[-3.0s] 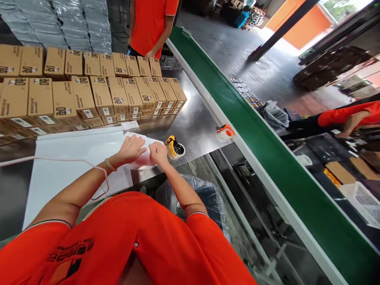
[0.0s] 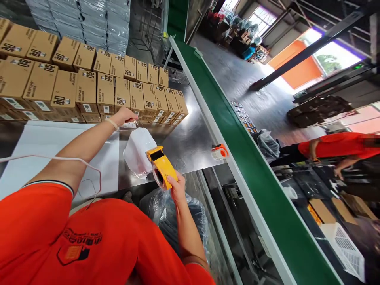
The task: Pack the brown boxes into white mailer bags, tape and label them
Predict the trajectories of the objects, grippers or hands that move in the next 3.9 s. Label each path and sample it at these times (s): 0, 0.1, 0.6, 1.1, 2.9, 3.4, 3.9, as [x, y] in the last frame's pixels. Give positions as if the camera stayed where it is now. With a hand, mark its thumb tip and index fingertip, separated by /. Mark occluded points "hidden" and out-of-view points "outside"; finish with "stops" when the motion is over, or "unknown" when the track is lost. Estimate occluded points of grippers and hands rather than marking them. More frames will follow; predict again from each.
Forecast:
white plastic-wrapped parcel: [138, 152] [138, 152] [138, 152] [160, 158] [144, 183] [153, 172] [153, 162]
yellow tape dispenser: [161, 167] [162, 166] [161, 166] [164, 196] hidden [166, 181] [168, 181]
left hand: [141, 114]/[135, 117] [141, 118]/[135, 120] [145, 129]/[140, 116] [136, 160]/[155, 153] [130, 187]/[153, 180] [139, 157]/[154, 138] [137, 154]/[155, 145]
right hand: [166, 175]/[166, 176] [165, 175]/[166, 176] [165, 172]/[166, 175] [165, 206]/[165, 208] unknown

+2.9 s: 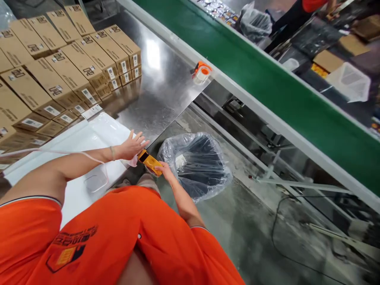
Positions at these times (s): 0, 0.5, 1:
white plastic-wrapped parcel: [129, 152] [108, 137] [115, 129]
left hand: [133, 162]/[148, 144] [111, 135]/[116, 108] [115, 134]/[125, 114]

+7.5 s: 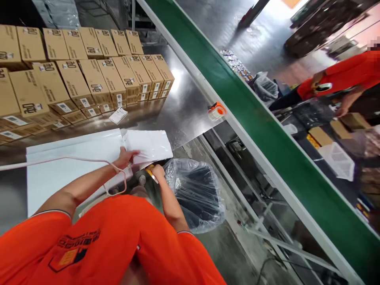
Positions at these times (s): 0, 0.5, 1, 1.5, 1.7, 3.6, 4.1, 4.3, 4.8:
white plastic-wrapped parcel: [147, 147] [149, 133] [147, 143] [158, 142] [161, 138] [127, 133] [117, 154] [111, 165] [111, 165]
yellow tape dispenser: [152, 172] [181, 165] [166, 145] [168, 162] [171, 165] [176, 132] [172, 135] stops
white shipping label: [118, 116] [118, 116] [118, 116] [118, 116] [118, 116] [118, 116] [118, 116] [118, 116] [107, 122]
left hand: [140, 149]/[132, 147] [149, 144]/[153, 133] [149, 165]/[152, 167] [152, 164]/[155, 158] [156, 155]/[154, 145] [108, 137]/[106, 138] unknown
right hand: [149, 167]/[152, 170] [182, 164]/[182, 170] [167, 137]/[167, 147] [168, 163]/[169, 169] [168, 174]/[172, 177] [162, 130]/[166, 127] [118, 134]/[118, 126] [121, 117]/[119, 115] [112, 121]/[110, 123]

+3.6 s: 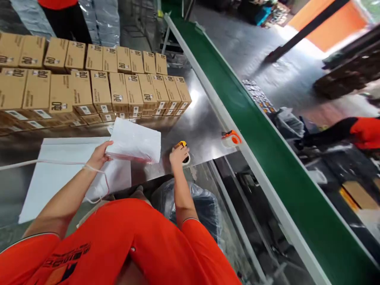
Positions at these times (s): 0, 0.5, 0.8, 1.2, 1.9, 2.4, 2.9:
white plastic-wrapped parcel: [134, 142] [119, 160] [111, 170] stops
white shipping label: [111, 129] [111, 129] [111, 129] [76, 109] outside hidden outside
right hand: [169, 147]/[174, 144] [125, 141]/[127, 134] [133, 126]/[131, 123] [123, 128]/[120, 130] [114, 150]/[116, 151] [110, 159]/[114, 160] [111, 164]/[113, 163]

